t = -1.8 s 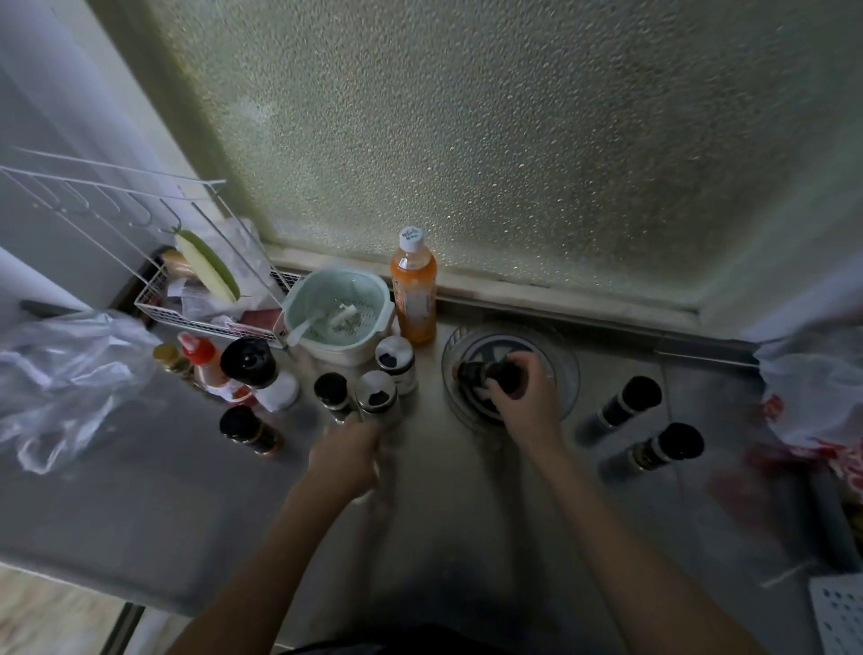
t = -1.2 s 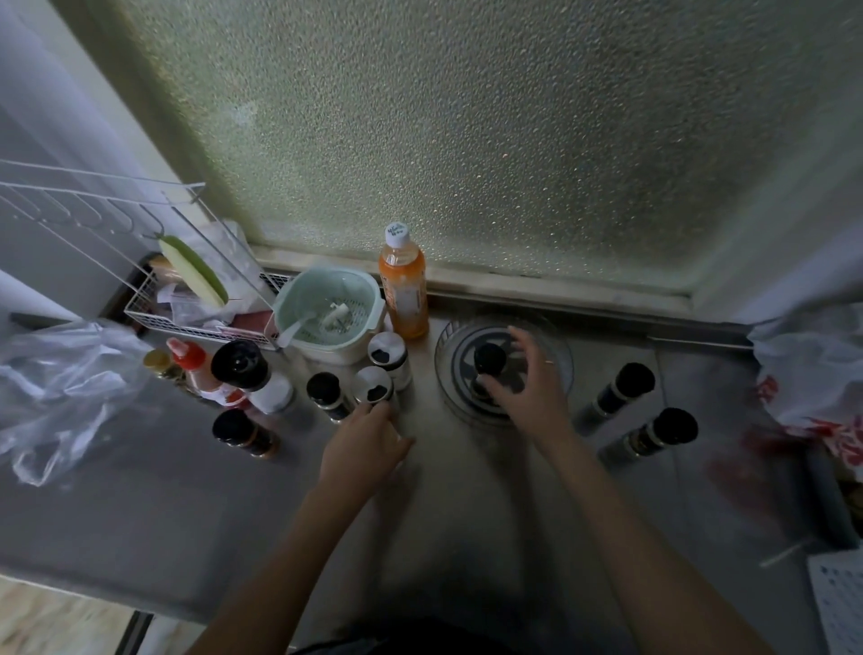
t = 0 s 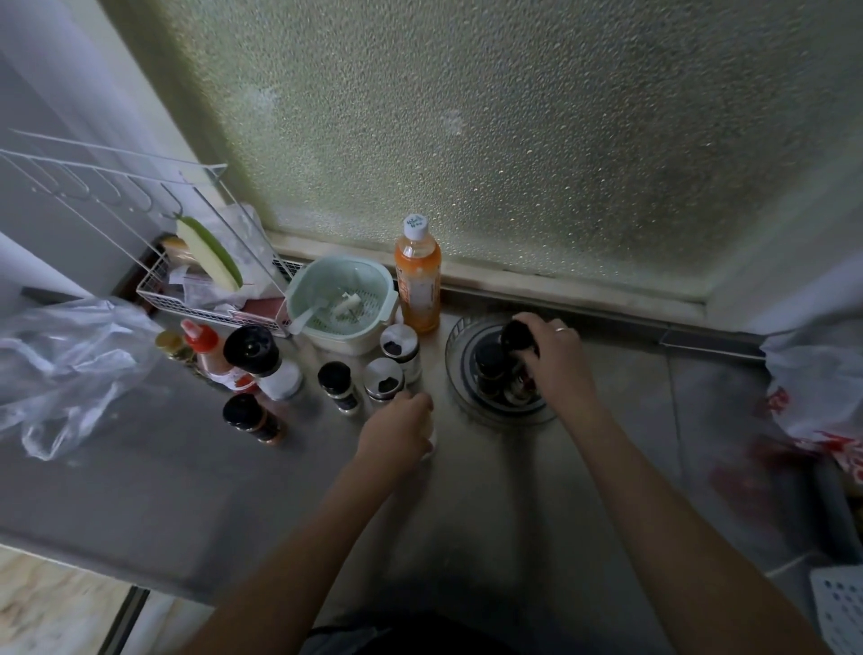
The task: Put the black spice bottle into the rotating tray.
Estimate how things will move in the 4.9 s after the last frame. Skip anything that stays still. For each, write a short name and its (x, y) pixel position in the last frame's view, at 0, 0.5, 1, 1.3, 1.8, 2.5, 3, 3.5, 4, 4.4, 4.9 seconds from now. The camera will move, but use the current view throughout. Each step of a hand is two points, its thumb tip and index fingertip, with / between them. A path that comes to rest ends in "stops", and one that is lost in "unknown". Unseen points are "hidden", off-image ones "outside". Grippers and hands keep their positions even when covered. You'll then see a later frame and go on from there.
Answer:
black spice bottle: (491, 365) (491, 365) (512, 374) (508, 370) (503, 369) (503, 359) (510, 355) (507, 358) (507, 360) (506, 362) (512, 368)
black spice bottle: (515, 339) (519, 340) (527, 320) (527, 320) (527, 320) (527, 309) (513, 304) (503, 316) (527, 328) (515, 323) (517, 331)
black spice bottle: (523, 378) (538, 376) (539, 373) (540, 372) (541, 370) stops
white bottle with beige cap: (427, 440) (429, 435) (430, 432) (431, 428) (411, 416) (411, 416) (411, 416) (411, 416) (411, 416) (411, 416) (415, 439)
left hand: (425, 444)/(425, 406) (424, 445)/(431, 406) (424, 448)/(429, 409) (429, 447)/(431, 407) (492, 399)/(481, 375) (500, 378)/(490, 351) (518, 375)/(506, 346) (513, 383)/(507, 351) (519, 379)/(501, 359) (506, 381)/(496, 356) (410, 364)/(419, 360)
right hand: (515, 355)/(516, 322) (515, 381)/(517, 318) (532, 381)/(518, 359) (504, 377)/(504, 341) (513, 374)/(542, 326) (508, 309)/(526, 337) (505, 308)/(517, 336) (514, 299)/(513, 312) (510, 329)/(530, 329) (507, 320)/(517, 297) (397, 461)/(419, 402)

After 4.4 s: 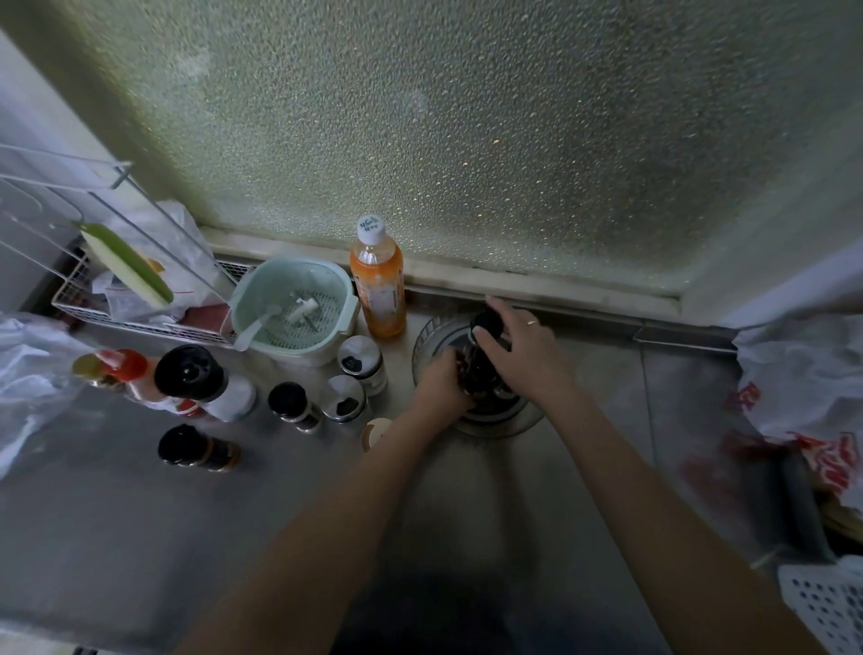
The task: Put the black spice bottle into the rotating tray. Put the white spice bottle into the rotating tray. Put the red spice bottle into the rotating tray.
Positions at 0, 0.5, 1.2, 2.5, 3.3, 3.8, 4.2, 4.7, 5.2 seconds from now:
white bottle with beige cap: (376, 434) (381, 461) (432, 320) (444, 335) stops
white shaker with silver lid: (361, 362) (361, 362) (361, 362) (366, 370) (511, 259) (530, 309) (529, 315) (520, 313) (520, 313)
white shaker with silver lid: (345, 401) (348, 398) (352, 394) hidden (410, 359) (491, 255) (498, 290) (482, 298) (477, 302)
left hand: (478, 392)/(466, 364) (371, 384)/(382, 378) (373, 391)/(351, 379) (376, 403)/(331, 342) (436, 367)/(409, 314) (498, 279)/(493, 236) (497, 308)/(502, 274) (452, 301)/(465, 262) (281, 478)/(289, 448)
right hand: (476, 330)/(487, 302) (361, 492)/(384, 422) (421, 335)/(426, 288) (388, 380)/(341, 339) (499, 278)/(525, 228) (509, 327)/(529, 290) (521, 333)/(531, 298) (538, 322)/(529, 295) (317, 461)/(308, 397)

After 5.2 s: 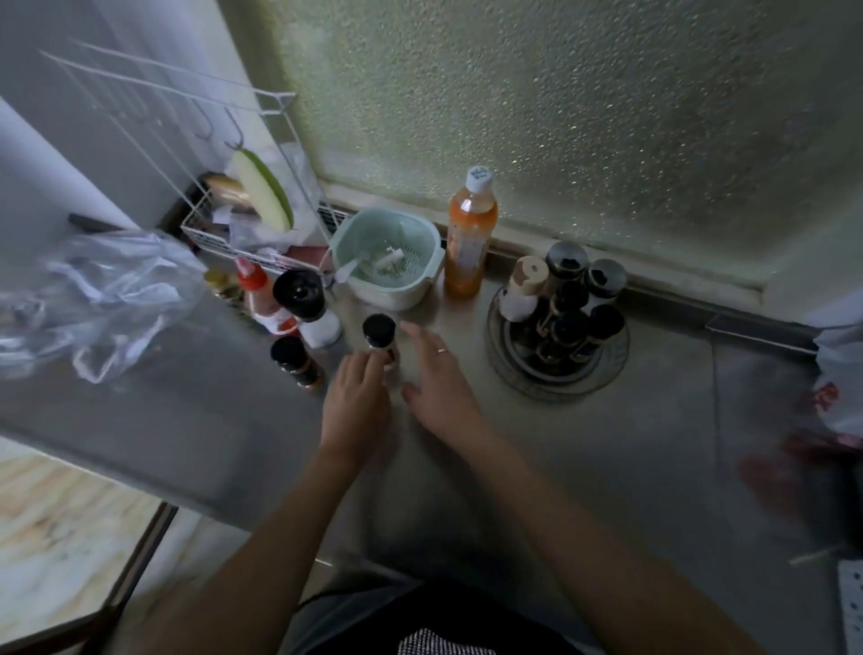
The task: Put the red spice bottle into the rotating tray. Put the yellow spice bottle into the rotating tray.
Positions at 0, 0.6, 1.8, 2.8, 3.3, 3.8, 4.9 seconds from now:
small black-capped jar of pale spice: (382, 339) (517, 315) (547, 311) stops
black-capped jar of red spice: (297, 362) (391, 351) (529, 346) stops
white grinder with large black top: (307, 307) (307, 307) (285, 293) (601, 354) (571, 352) (571, 331) (568, 357)
red-capped sauce bottle: (263, 296) (263, 296) (260, 298) (474, 303) (527, 300) (519, 305) (519, 305)
yellow-capped spice bottle: (227, 289) (227, 289) (227, 289) (227, 289) (227, 289) (227, 289) (323, 318)
left hand: (375, 390)/(381, 368) (405, 359)/(388, 327) (261, 357)/(264, 341) (489, 277)/(470, 269) (545, 283)/(528, 276) (463, 317)/(477, 285) (343, 311)/(330, 297)
right hand: (405, 382)/(404, 324) (503, 315)/(513, 293) (276, 315)/(285, 263) (587, 363)/(612, 315) (563, 360)/(588, 313) (552, 368)/(571, 318) (336, 362)/(356, 310)

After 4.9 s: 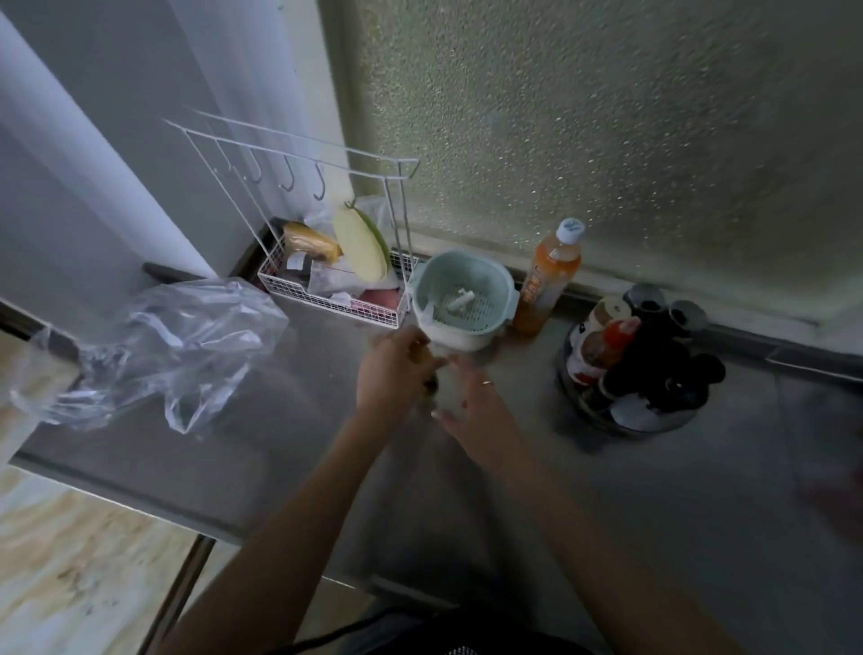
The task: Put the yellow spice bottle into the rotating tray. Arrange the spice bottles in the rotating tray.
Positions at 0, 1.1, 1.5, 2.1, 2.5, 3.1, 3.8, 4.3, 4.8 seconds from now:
clear round rotating tray: (630, 381) (635, 384) (633, 385) (618, 427) (628, 429) stops
white shaker with silver lid: (685, 320) (685, 320) (685, 320) (685, 320) (679, 363) (754, 384) stops
white grinder with large black top: (658, 397) (658, 397) (658, 397) (658, 397) (658, 397) (658, 397) (637, 446) (716, 413) (775, 366)
red-capped sauce bottle: (603, 350) (603, 350) (603, 350) (603, 350) (603, 350) (581, 386) (580, 387) (561, 382) (576, 381)
yellow-capped spice bottle: (423, 367) (728, 402) (702, 457) stops
left hand: (443, 360)/(426, 346) (619, 410)/(620, 427) (598, 405)/(603, 431) (587, 465)/(589, 482) (579, 364)/(564, 354) (582, 394)/(589, 357) (612, 421)/(589, 371) (585, 394)/(580, 383) (594, 401)/(597, 377)
right hand: (434, 409)/(447, 357) (684, 409)/(694, 395) (693, 432)/(681, 411) (698, 446)/(683, 436) (667, 368)/(658, 344) (708, 373)/(699, 343) (630, 464)/(633, 409) (714, 407)/(723, 360) (762, 362)/(785, 326)

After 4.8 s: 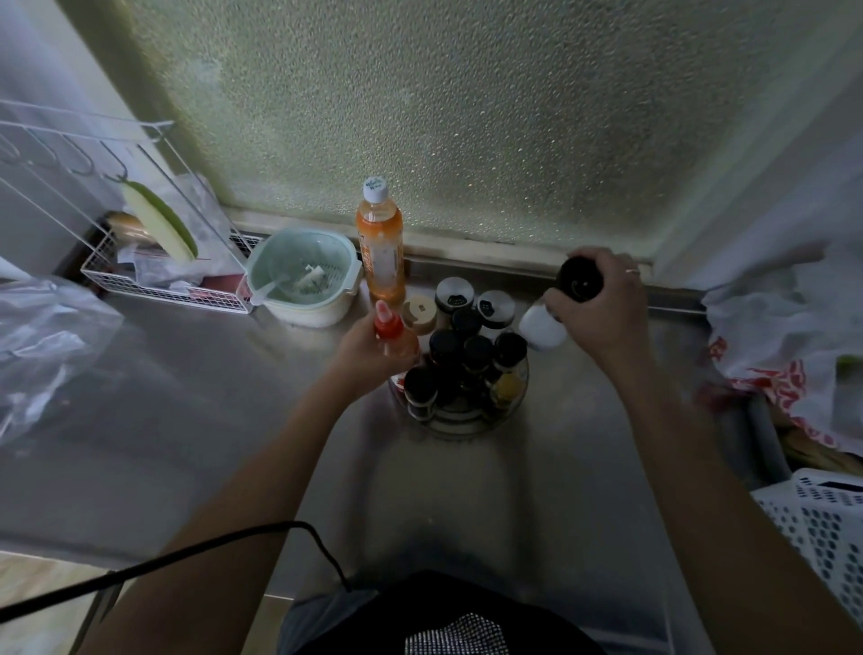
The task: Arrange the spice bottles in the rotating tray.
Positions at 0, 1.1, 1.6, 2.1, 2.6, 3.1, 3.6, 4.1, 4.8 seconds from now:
black spice bottle: (508, 352) (508, 352) (508, 352) (508, 352) (486, 390) (470, 386) (461, 397) stops
black-capped jar of red spice: (419, 392) (419, 392) (422, 395) (449, 383) (444, 378) (434, 375) stops
white grinder with large black top: (562, 300) (513, 343) stops
red-capped sauce bottle: (394, 339) (401, 345) (407, 352) stops
yellow-capped spice bottle: (504, 390) (471, 394) (476, 398) (537, 407) (525, 400) (506, 389) (493, 387) stops
left hand: (416, 357)/(409, 332) (426, 366)/(404, 327) (431, 424)/(411, 381) (445, 394)/(428, 370) (493, 420)/(470, 395) (477, 398)/(458, 358) (439, 424)/(444, 366) (405, 405)/(385, 370) (403, 379)/(398, 364)
right hand: (547, 296)/(567, 260) (446, 392)/(449, 359) (458, 401)/(466, 377) (531, 398)/(536, 385) (511, 396)/(514, 386) (497, 399)/(503, 371) (529, 399)/(525, 373) (497, 405)/(510, 405) (496, 403)/(512, 391)

